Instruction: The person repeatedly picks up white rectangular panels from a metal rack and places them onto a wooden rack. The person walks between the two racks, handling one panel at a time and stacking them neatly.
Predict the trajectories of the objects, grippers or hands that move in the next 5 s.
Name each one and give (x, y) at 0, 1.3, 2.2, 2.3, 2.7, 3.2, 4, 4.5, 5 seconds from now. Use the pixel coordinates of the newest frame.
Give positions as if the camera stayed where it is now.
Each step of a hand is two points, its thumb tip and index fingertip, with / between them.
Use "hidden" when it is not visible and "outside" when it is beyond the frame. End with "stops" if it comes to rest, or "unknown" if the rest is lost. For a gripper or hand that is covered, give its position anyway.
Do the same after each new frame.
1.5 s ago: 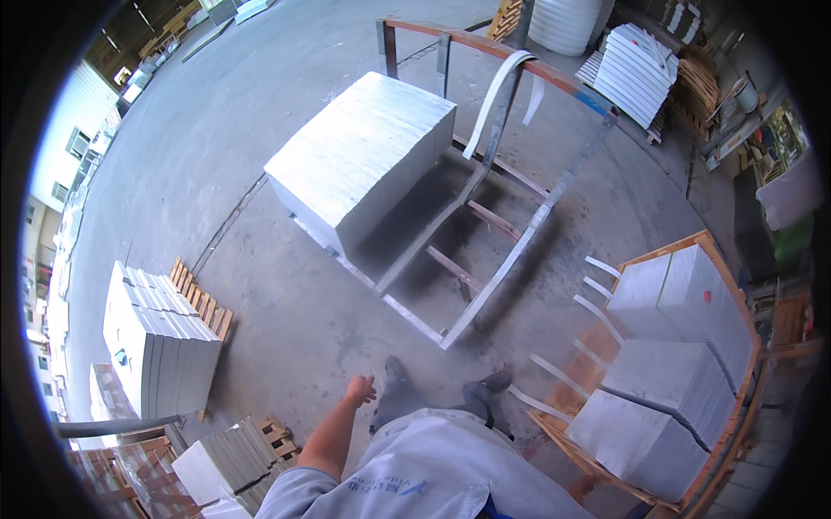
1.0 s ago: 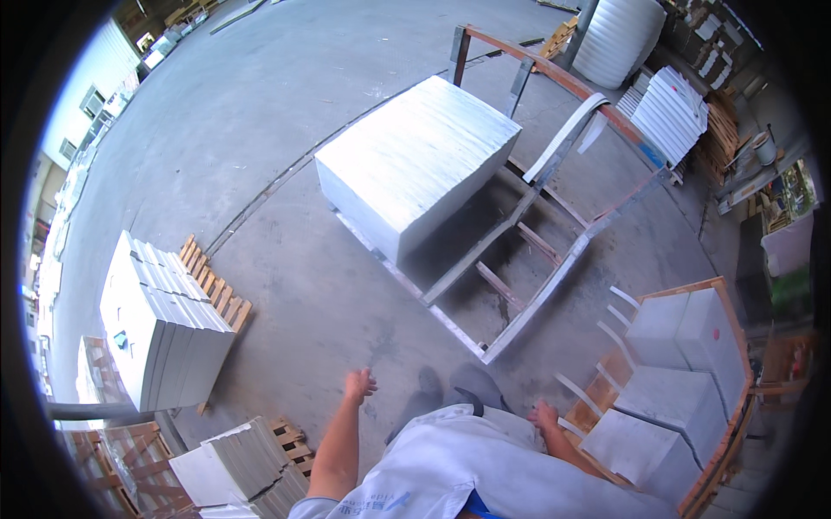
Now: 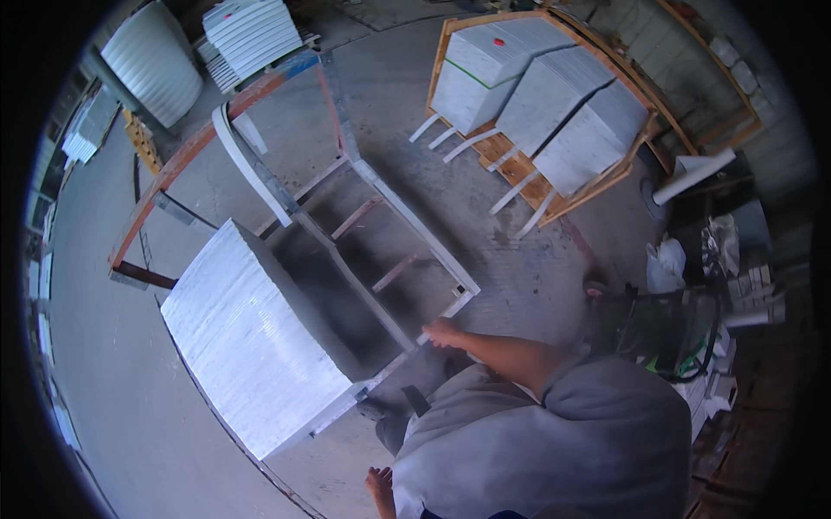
left hand: (371, 468)/(380, 468) (261, 457)/(266, 458) (263, 456)/(268, 456) (264, 457)/(269, 456) (264, 457)/(269, 457) (264, 457)/(269, 457) (269, 464)/(274, 463) stops
right hand: (423, 325)/(432, 338) (348, 381)/(362, 371) (351, 382)/(365, 375) (351, 384)/(365, 377) (350, 384)/(364, 378) (351, 384)/(364, 378) (358, 390)/(369, 385) (362, 392)/(371, 387) (354, 392)/(367, 388)

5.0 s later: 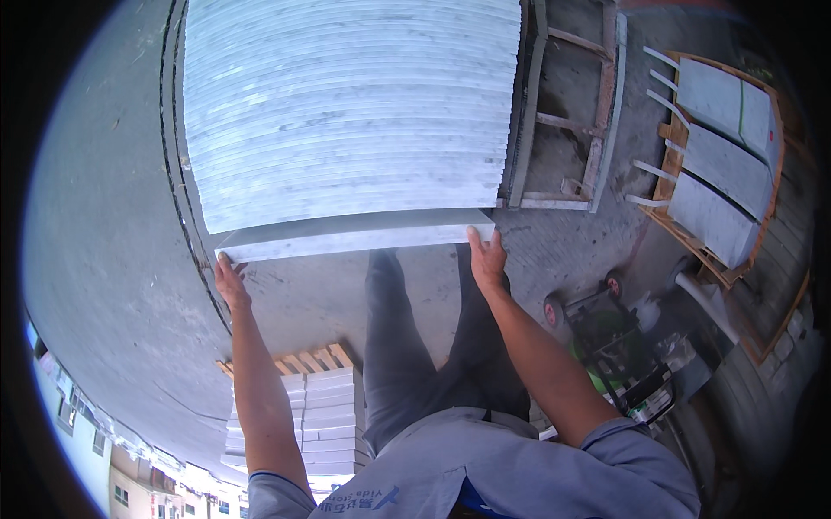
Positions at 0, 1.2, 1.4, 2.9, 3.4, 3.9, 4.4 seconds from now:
bunch of white rectangular stone panels: (356, 234) (361, 256) (360, 256) (475, 314) (563, 316) (613, 306) (642, 285)
left hand: (222, 255)/(228, 253) (231, 249)/(236, 263) (237, 244)/(240, 258) (376, 280)/(359, 277) (534, 224)/(526, 221) (638, 217)/(628, 210) (680, 217)/(672, 209)
right hand: (472, 231)/(482, 232) (462, 234)/(461, 244) (460, 231)/(461, 240) (541, 331)/(535, 332) (590, 369)/(576, 372) (607, 371)/(592, 374) (625, 343)/(613, 342)

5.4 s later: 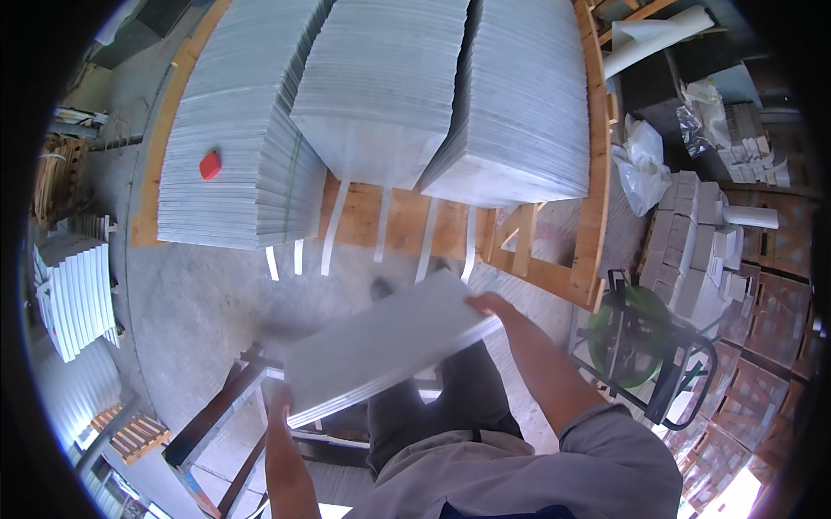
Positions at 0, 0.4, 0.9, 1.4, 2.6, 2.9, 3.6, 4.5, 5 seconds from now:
bunch of white rectangular stone panels: (386, 345) (380, 322) (387, 313) (402, 288) (479, 269) (475, 275) (486, 273) (475, 275) (463, 288)
left hand: (288, 385)/(292, 387) (309, 390)/(316, 399) (317, 385)/(327, 396) (348, 366)/(361, 365) (411, 284)/(420, 288) (414, 302)/(419, 296) (425, 287)/(426, 292) (417, 280)/(419, 297) (413, 301)/(406, 318)
right hand: (465, 302)/(479, 308) (427, 249)/(441, 249) (428, 243)/(437, 241) (382, 346)/(389, 355) (528, 278)/(518, 282) (533, 284)/(525, 289) (539, 301)/(524, 306) (539, 302)/(531, 314) (523, 304)/(522, 316)

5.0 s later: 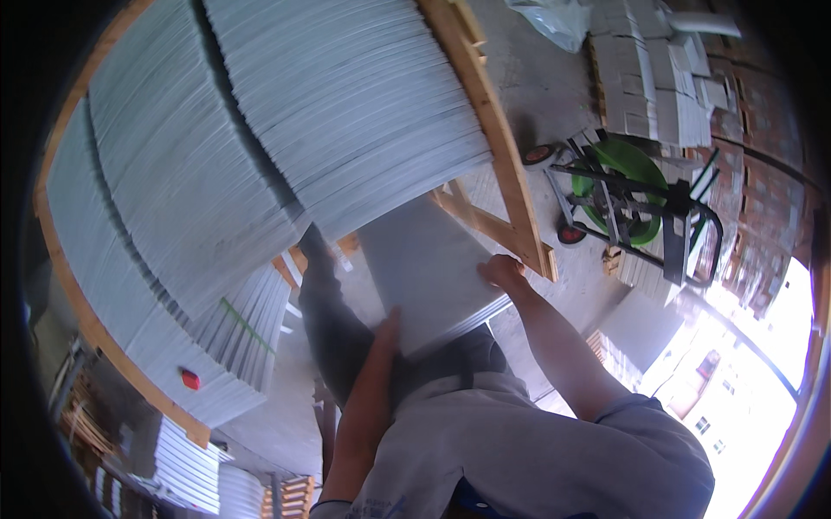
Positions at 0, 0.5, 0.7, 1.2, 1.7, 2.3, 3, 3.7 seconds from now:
bunch of white rectangular stone panels: (428, 275) (430, 266) (422, 270) (420, 257) (415, 238) (412, 234) (408, 233) (416, 232)
left hand: (396, 308)/(401, 318) (401, 302)/(414, 302) (398, 295)/(411, 292) (382, 285)/(394, 281) (364, 259)/(374, 256) (360, 249)/(371, 246) (356, 246)/(366, 241) (372, 245)/(383, 241)
right hand: (488, 269)/(494, 275) (480, 250)/(501, 249) (466, 249)/(494, 247) (467, 233)/(487, 233) (463, 206)/(488, 209) (451, 198)/(478, 191) (485, 226)/(511, 206) (486, 214)/(487, 209)

